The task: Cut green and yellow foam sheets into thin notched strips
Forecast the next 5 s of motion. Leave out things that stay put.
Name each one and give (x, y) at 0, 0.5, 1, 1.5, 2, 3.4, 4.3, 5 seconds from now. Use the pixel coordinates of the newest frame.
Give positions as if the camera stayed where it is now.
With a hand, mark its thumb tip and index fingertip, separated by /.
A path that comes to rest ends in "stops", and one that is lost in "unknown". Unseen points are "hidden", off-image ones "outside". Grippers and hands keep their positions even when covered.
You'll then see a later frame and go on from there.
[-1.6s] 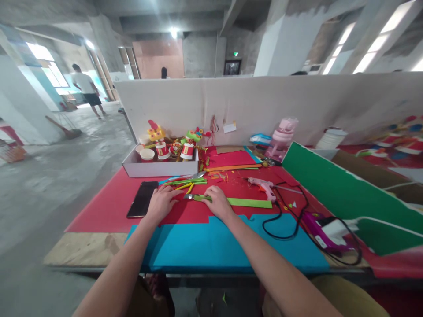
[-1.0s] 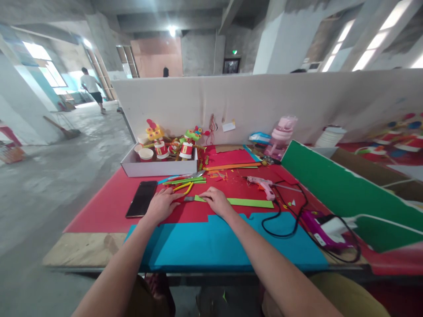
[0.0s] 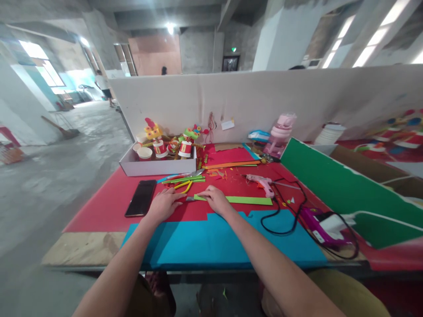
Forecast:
red utility knife: (184, 200) (186, 201) (183, 200) (187, 200) (190, 200) (188, 201) (189, 203) (194, 203)
light green foam strip: (235, 200) (235, 200) (236, 201) (240, 202) (240, 202) (229, 202) (215, 202) (215, 202)
left hand: (180, 201)/(185, 194) (183, 202)/(188, 195) (180, 202)/(185, 194) (182, 202)/(187, 195) (186, 202)/(191, 195) (184, 204)/(189, 196) (185, 204)/(190, 197) (191, 206)/(196, 198)
right hand: (205, 195)/(197, 194) (206, 195)/(197, 194) (206, 193)/(202, 193) (213, 199)/(207, 196) (214, 198)/(207, 196) (203, 195)/(199, 194) (214, 200)/(207, 198) (215, 199)/(207, 197)

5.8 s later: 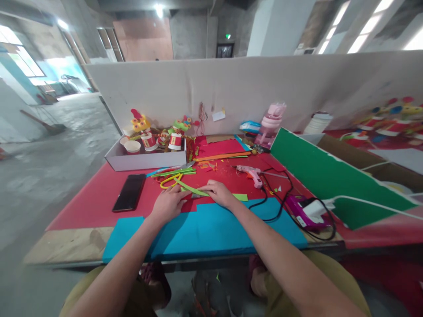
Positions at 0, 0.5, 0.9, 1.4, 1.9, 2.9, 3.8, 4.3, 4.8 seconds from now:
red utility knife: (188, 197) (189, 198) (193, 198) (199, 197) (200, 200) (203, 198) (209, 198) (209, 198) (207, 196)
left hand: (183, 200)/(190, 191) (184, 200)/(190, 192) (187, 200)/(193, 192) (193, 201)/(198, 194) (192, 201)/(199, 194) (197, 201)/(203, 193) (203, 202)/(209, 194) (204, 203)/(209, 195) (201, 200)/(207, 191)
right hand: (205, 191)/(197, 189) (216, 193)/(210, 191) (218, 193)/(210, 191) (220, 193)/(210, 191) (228, 192)/(222, 191) (229, 196)/(221, 192) (229, 195)/(221, 192) (229, 195)/(221, 192) (236, 199)/(232, 192)

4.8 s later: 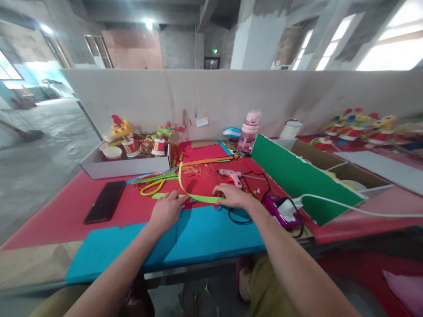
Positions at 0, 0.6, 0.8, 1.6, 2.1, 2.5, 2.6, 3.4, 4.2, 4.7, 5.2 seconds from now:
red utility knife: (188, 201) (186, 195) (187, 194) (192, 196) (193, 196) (194, 197) (194, 197) (190, 195) (195, 196) (196, 198) (198, 198)
light green foam strip: (192, 197) (198, 189) (192, 184) (194, 188) (192, 188) (192, 187) (192, 188) (189, 186) stops
left hand: (181, 205)/(188, 196) (179, 198)/(185, 190) (181, 197)/(187, 190) (186, 196)/(193, 191) (189, 197)/(196, 192) (190, 198)/(197, 193) (190, 198)/(197, 193) (187, 195)/(194, 191) (191, 197)/(198, 192) (193, 199)/(200, 193) (194, 199)/(200, 195)
right hand: (217, 203)/(214, 196) (213, 196)/(207, 193) stops

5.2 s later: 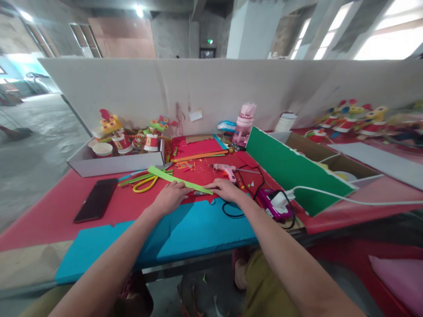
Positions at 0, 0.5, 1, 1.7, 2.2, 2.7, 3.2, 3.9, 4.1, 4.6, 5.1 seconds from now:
red utility knife: (191, 194) (192, 193) (190, 194) (128, 173) (134, 172) (125, 177) stops
light green foam strip: (181, 181) (181, 182) (181, 182) (163, 181) (163, 179) (173, 181) (159, 182) (160, 183) (155, 186) (147, 191) (145, 191)
left hand: (187, 195)/(193, 190) (188, 195)/(195, 190) (184, 195)/(192, 189) (128, 182)/(133, 174) (138, 175)/(140, 166) (173, 182)/(173, 182) (150, 192)/(151, 194) (157, 196)/(158, 197) (154, 200)/(151, 195) (146, 202)/(145, 201) (140, 200)/(144, 201)
right hand: (211, 190)/(203, 187) (212, 190)/(203, 187) (211, 190)/(203, 187) (188, 190)/(187, 180) (190, 190)/(188, 186) (190, 186)/(189, 173) (182, 190)/(180, 193) (178, 183)/(178, 186) (176, 185)/(174, 188) (164, 194)/(165, 189) (160, 196)/(159, 191)

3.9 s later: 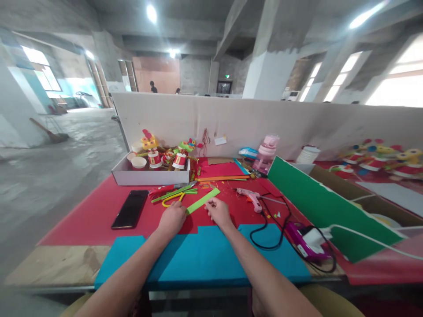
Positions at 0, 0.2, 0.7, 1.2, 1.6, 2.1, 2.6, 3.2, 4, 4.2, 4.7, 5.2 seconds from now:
light green foam strip: (200, 203) (197, 204) (190, 207) (189, 208) (186, 209) (187, 208) (199, 213) stops
light green foam strip: hidden hidden hidden hidden hidden hidden hidden (196, 193) (200, 196) (200, 196) (199, 190) (223, 195)
left hand: (186, 213)/(185, 214) (182, 216)/(178, 211) (176, 218)/(174, 216) (170, 214)/(173, 217) (169, 214)/(174, 216) (168, 208)/(172, 210) (181, 169)/(184, 169) (192, 187)/(198, 188) (193, 190)/(197, 191) (194, 192)/(198, 193) (180, 185)/(186, 184) (189, 189)/(195, 191)
right hand: (206, 203)/(205, 206) (204, 205)/(202, 208) (191, 212)/(192, 207) (188, 213)/(187, 208) (188, 209)/(187, 208) (186, 212)/(186, 203) (219, 189)/(219, 173) (196, 189)/(192, 190) (197, 189)/(197, 192) (197, 190)/(196, 193) (203, 189)/(199, 187) (191, 198)/(197, 195)

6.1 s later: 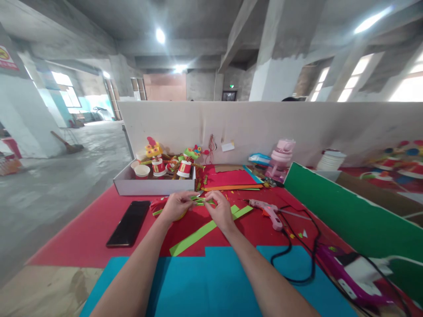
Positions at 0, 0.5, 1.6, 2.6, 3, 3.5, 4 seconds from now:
light green foam strip: (239, 213) (238, 216) (246, 228) (247, 230) stops
left hand: (195, 203)/(200, 195) (195, 199)/(195, 199) (198, 201)/(197, 195) (200, 202)/(197, 199) (201, 203)/(199, 205) stops

